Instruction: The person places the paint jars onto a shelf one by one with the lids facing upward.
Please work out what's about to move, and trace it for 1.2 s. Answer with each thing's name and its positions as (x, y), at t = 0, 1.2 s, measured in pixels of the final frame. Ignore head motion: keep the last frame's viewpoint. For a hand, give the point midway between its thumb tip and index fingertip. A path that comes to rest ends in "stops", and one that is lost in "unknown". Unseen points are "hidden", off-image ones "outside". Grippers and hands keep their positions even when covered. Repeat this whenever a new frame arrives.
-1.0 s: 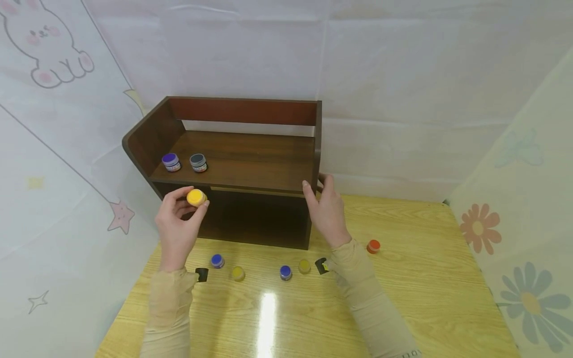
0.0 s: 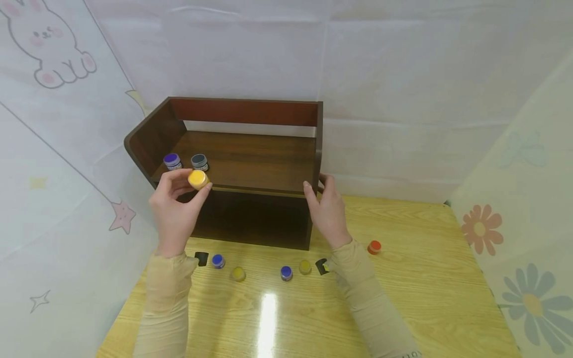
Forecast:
bright yellow paint jar: (198, 179) (222, 161)
left hand: (205, 179) (228, 162)

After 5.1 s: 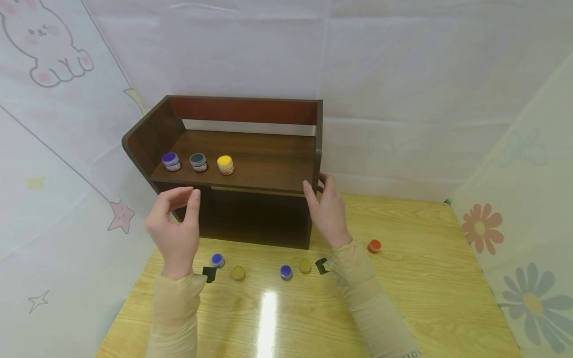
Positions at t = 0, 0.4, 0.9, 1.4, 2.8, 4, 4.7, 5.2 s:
blue paint jar: (218, 261) (218, 261) (218, 261) (218, 261) (217, 260) (216, 260) (217, 251) (219, 244)
left hand: (197, 190) (194, 202) (214, 220) (219, 241) (223, 262) (223, 263) (225, 248) (229, 241)

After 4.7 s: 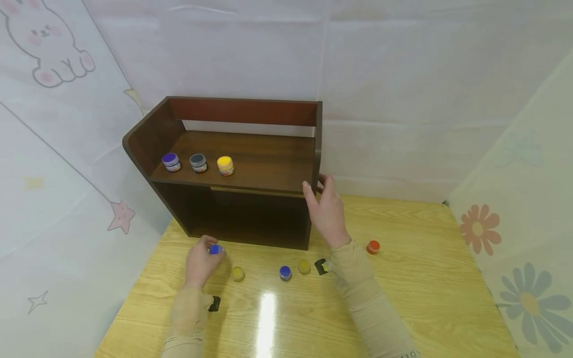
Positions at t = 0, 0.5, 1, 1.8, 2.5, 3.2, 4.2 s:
blue paint jar: (217, 251) (219, 243) (222, 235) (232, 216) (234, 198) (240, 179) (252, 167)
left hand: (225, 248) (229, 242) (236, 232) (243, 216) (241, 198) (248, 178) (263, 165)

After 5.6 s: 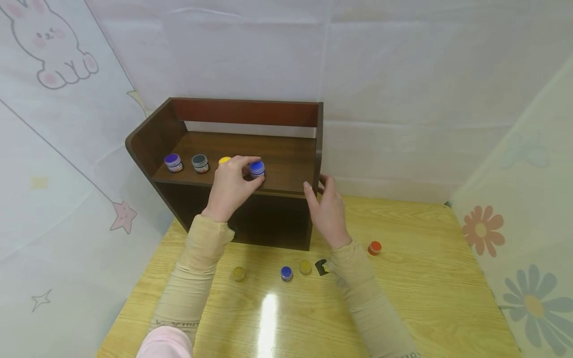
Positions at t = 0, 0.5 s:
left hand: (267, 168) (261, 155)

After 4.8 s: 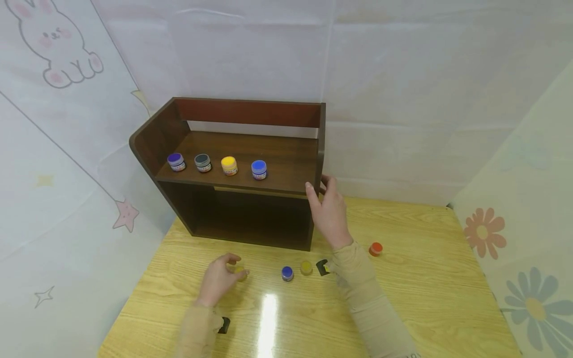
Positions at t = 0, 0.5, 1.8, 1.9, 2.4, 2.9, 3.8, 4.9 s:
mustard yellow paint jar: (240, 271) (240, 272) (238, 267) (239, 265) (240, 255) (242, 250) (243, 243) (246, 220)
left hand: (249, 269) (249, 274) (249, 269) (249, 267) (253, 255) (253, 251) (253, 245) (254, 222)

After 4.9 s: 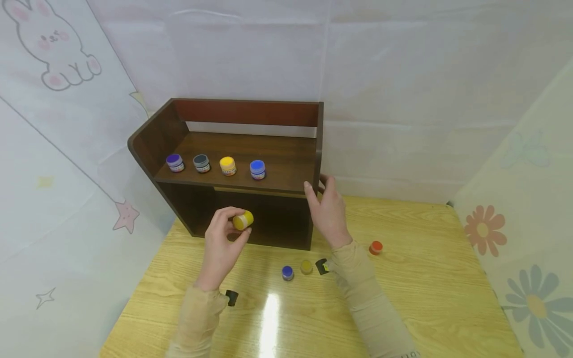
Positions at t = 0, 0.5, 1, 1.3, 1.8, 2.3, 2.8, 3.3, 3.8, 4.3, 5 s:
mustard yellow paint jar: (243, 220) (245, 205) (245, 186) (253, 172) (266, 155) (282, 151) (288, 159) (288, 166) (290, 170) stops
left hand: (253, 222) (253, 206) (253, 187) (260, 174) (275, 156) (289, 152) (298, 159) (298, 168) (300, 170) (301, 170) (300, 154)

